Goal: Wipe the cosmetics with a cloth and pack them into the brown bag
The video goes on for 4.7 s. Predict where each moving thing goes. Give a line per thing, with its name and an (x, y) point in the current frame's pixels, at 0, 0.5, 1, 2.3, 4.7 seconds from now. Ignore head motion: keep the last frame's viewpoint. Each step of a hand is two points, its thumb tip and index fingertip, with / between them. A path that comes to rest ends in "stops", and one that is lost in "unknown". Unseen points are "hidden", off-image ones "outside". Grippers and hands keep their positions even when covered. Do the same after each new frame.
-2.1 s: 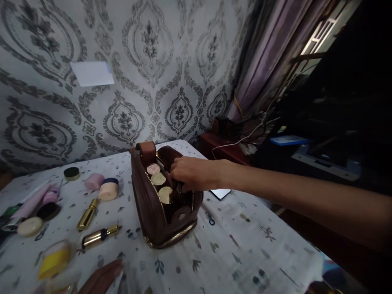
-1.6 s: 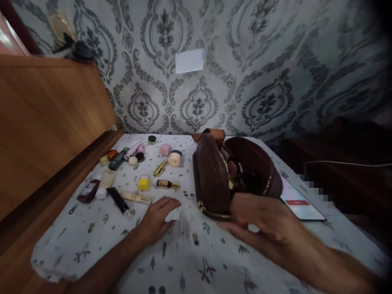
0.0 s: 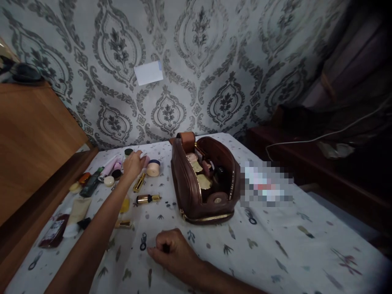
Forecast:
pink jar: (145, 161) (144, 158) (161, 224) (155, 229) (160, 242)
white wiping cloth: hidden hidden (150, 218) (143, 247) hidden
left hand: (146, 157)/(142, 155) (147, 155)/(144, 154) (156, 221)/(153, 200) (147, 220)/(154, 212) unknown
right hand: (150, 252)/(165, 257) (150, 249)/(166, 255) (161, 220)/(153, 217) (148, 243)/(156, 216) (161, 257)/(160, 221)

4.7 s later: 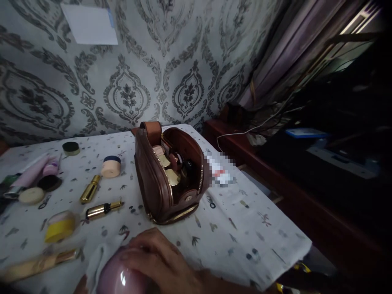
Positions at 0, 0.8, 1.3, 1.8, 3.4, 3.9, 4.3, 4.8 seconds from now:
pink jar: (121, 276) (121, 253) (182, 212) (190, 235) (149, 263) (142, 263) (137, 270) (136, 269)
white wiping cloth: hidden (99, 254) (106, 278) (131, 272) (127, 272) (125, 266) (124, 261) (122, 256)
right hand: outside/(118, 254) (122, 265)/(113, 244) (180, 237)/(186, 186) (194, 264)/(189, 203) (155, 251)/(134, 241) (144, 254)/(126, 243) (143, 261)/(124, 245) (147, 265)/(133, 245)

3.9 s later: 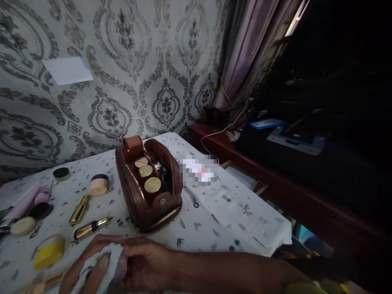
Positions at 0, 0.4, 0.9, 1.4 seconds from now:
pink jar: (121, 267) (115, 273) (113, 272) (111, 267)
right hand: (120, 256)/(108, 252) (117, 262)/(105, 253) (118, 263)/(111, 251) (114, 276)/(101, 263)

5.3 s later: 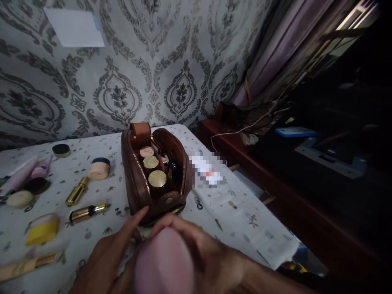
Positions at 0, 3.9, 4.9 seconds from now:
pink jar: (164, 263) (146, 143) (149, 156)
left hand: (132, 243)/(139, 211) (136, 229)/(164, 213) (131, 233)/(164, 213)
right hand: outside/(164, 227) (147, 146)/(145, 143) (150, 158)/(145, 150)

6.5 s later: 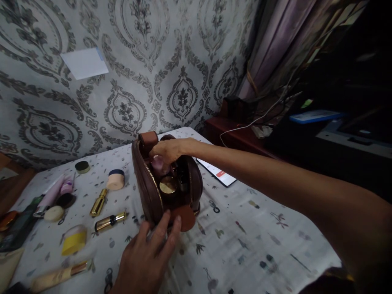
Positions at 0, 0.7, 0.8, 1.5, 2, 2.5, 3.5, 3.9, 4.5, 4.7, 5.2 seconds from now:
left hand: (148, 242)/(178, 220) (148, 241)/(177, 216) (148, 244)/(177, 216) (160, 247)/(175, 221) (154, 260)/(163, 243) (138, 266)/(135, 262) (108, 246)/(117, 229) (100, 250)/(95, 262) (21, 292)/(35, 277) (58, 263)/(60, 240) (67, 248)/(61, 239)
right hand: (166, 170)/(151, 160) (160, 159)/(158, 159) (163, 155)/(161, 160) (187, 230)/(179, 221) (176, 218)/(161, 212) (154, 273)/(145, 278) (107, 249)/(111, 237) (100, 264)/(103, 257) (100, 265)/(102, 262) stops

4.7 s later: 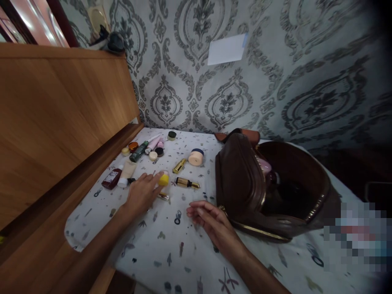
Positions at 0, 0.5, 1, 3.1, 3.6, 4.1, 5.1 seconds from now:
white wiping cloth: hidden hidden (175, 195) hidden (183, 220) (191, 203) (190, 197)
small yellow jar: (164, 179) (165, 177) (184, 194) (185, 201) hidden hidden hidden
dark red bottle with white cap: (111, 178) (111, 178) (111, 178) hidden (189, 213) (186, 233) (193, 216)
left hand: (160, 185)/(162, 173) (164, 180)/(161, 173) (187, 199)/(179, 190) unknown
right hand: (198, 206)/(191, 205) (199, 208)/(192, 206) (197, 213)/(190, 196) (187, 215)/(187, 195) (208, 215)/(194, 195) (190, 236)/(183, 207) (197, 221)/(197, 203)

